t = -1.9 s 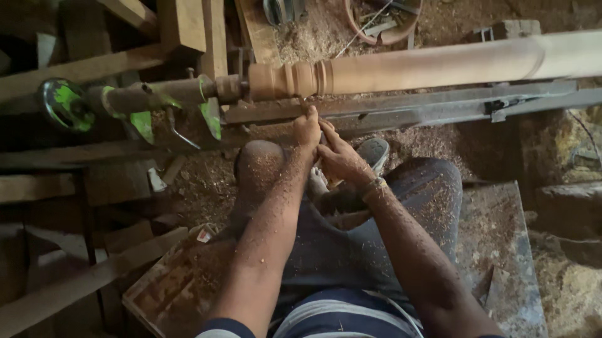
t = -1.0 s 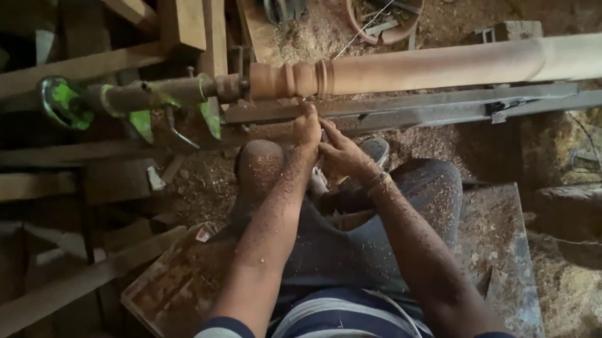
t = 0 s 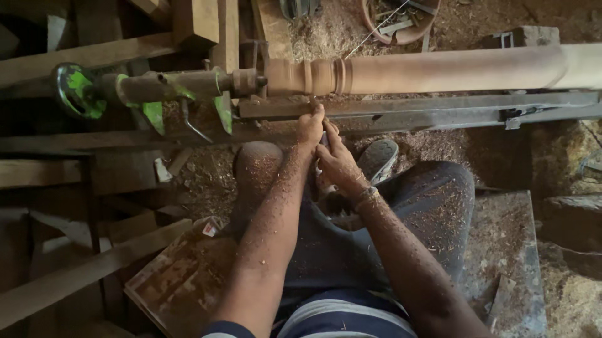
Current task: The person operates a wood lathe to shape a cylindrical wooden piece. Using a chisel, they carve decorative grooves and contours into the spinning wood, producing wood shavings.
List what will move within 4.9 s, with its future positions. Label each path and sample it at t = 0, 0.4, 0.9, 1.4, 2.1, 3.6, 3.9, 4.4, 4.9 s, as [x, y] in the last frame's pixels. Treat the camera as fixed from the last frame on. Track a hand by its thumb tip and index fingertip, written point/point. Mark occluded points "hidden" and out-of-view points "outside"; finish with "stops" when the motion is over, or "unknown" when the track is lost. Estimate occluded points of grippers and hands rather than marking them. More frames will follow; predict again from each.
right hand: [319, 150]/[325, 123] [318, 147]/[323, 119] [321, 149]/[324, 124] [320, 149]/[322, 122] [320, 149]/[320, 121] [309, 146]/[321, 117] [312, 149]/[322, 123] [314, 150]/[320, 123] [315, 155]/[314, 130]

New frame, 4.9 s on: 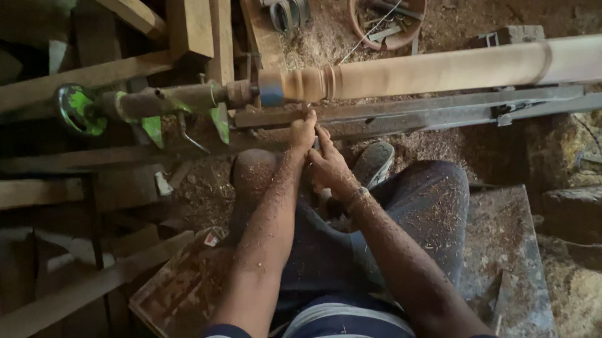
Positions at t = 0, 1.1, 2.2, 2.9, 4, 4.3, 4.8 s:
left hand: [311, 111]/[317, 128] [300, 110]/[310, 124] [299, 110]/[303, 123] [296, 112]/[304, 124] [297, 113]/[304, 125] [312, 117]/[314, 129] [319, 115]/[323, 128]
right hand: [312, 159]/[309, 135] [306, 148]/[306, 122] [310, 153]/[306, 129] [310, 153]/[308, 127] [306, 152]/[307, 126] [316, 159]/[320, 133] [322, 157]/[325, 131]

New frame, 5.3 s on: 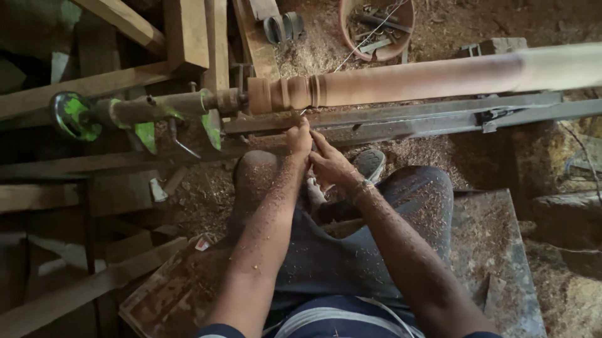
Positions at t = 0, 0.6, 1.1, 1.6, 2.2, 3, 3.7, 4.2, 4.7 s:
narrow metal turning chisel: [311, 146] [333, 143] [335, 144] [335, 142] [342, 147] [450, 261] [450, 251] [450, 241] [450, 241]
wide flat turning chisel: [494, 300] [494, 300] [494, 300] [494, 300] [494, 300] [494, 300] [440, 163] [331, 125] [328, 123]
left hand: [303, 117]/[309, 129] [333, 118]/[335, 130] [333, 117]/[333, 128] [330, 116]/[329, 128] [338, 123]/[342, 134] [317, 188]/[310, 185] [344, 153]/[337, 158] [331, 120]/[336, 126] [331, 121]/[334, 129]
right hand: [308, 151]/[309, 127] [331, 151]/[338, 129] [328, 150]/[335, 126] [333, 150]/[334, 127] [338, 158]/[341, 131] [446, 290]/[462, 283] [426, 208]/[434, 186] [332, 159]/[336, 141] [330, 156]/[332, 135]

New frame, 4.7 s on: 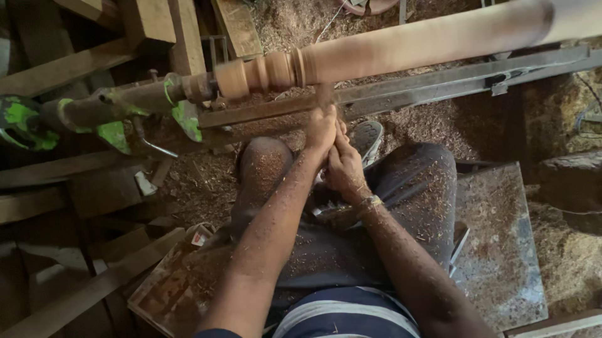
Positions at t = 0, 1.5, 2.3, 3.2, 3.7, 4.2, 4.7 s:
wide flat turning chisel: [329, 115] [328, 113] [329, 116] [333, 112] [336, 113] [339, 112] [342, 114]
left hand: [332, 105]/[336, 114] [331, 104]/[335, 118] [331, 104]/[334, 115] [334, 102]/[338, 116] [339, 102]/[343, 117] [342, 103]/[347, 122] [344, 101]/[348, 118]
right hand: [332, 149]/[334, 124] [327, 142]/[331, 116] [329, 148]/[332, 128] [334, 145]/[338, 120] [336, 146]/[338, 128] [341, 142]/[342, 122] [345, 146]/[346, 123]

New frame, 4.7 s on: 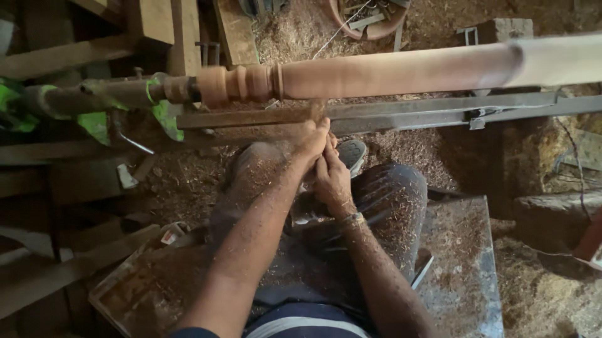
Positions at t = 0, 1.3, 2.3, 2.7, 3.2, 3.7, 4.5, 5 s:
wide flat turning chisel: [322, 127] [338, 122] [356, 122] [365, 122] [368, 121] [346, 134] [309, 129] [307, 129]
left hand: [327, 115]/[330, 131] [340, 114]/[342, 129] [358, 115]/[358, 130] [367, 113]/[368, 129] [367, 115]/[365, 127] [351, 128]/[347, 138] [317, 118]/[319, 126] [313, 116]/[316, 126]
right hand: [322, 157]/[326, 136] [338, 154]/[342, 133] [358, 154]/[362, 131] [369, 152]/[376, 128] [372, 152]/[376, 127] [340, 166]/[351, 140] [321, 150]/[318, 124] [318, 145]/[313, 119]

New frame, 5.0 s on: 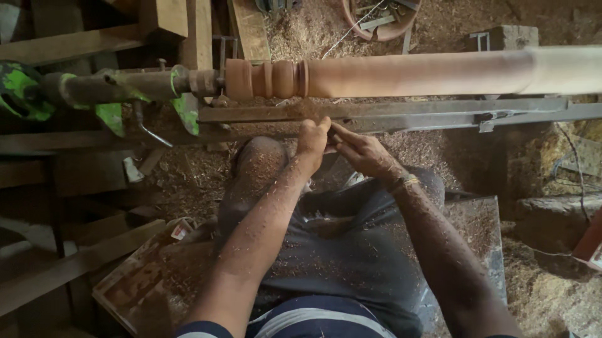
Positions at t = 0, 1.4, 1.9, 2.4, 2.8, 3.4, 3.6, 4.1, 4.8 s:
wide flat turning chisel: [323, 130] [317, 131] [309, 127] [305, 127] stops
left hand: [328, 117]/[329, 127] [321, 123]/[322, 141] [314, 119]/[312, 127] [310, 116]/[310, 125] [310, 117]/[309, 124] [309, 118]/[309, 126] [310, 118]/[310, 124] [310, 120]/[312, 126] [307, 123]/[306, 127]
right hand: [336, 144]/[332, 119] [306, 150]/[313, 130] [318, 150]/[315, 128] [317, 147]/[314, 128] [316, 149]/[314, 126] [308, 151]/[311, 127] [307, 152]/[312, 127] [303, 155]/[311, 130] [295, 156]/[305, 133]

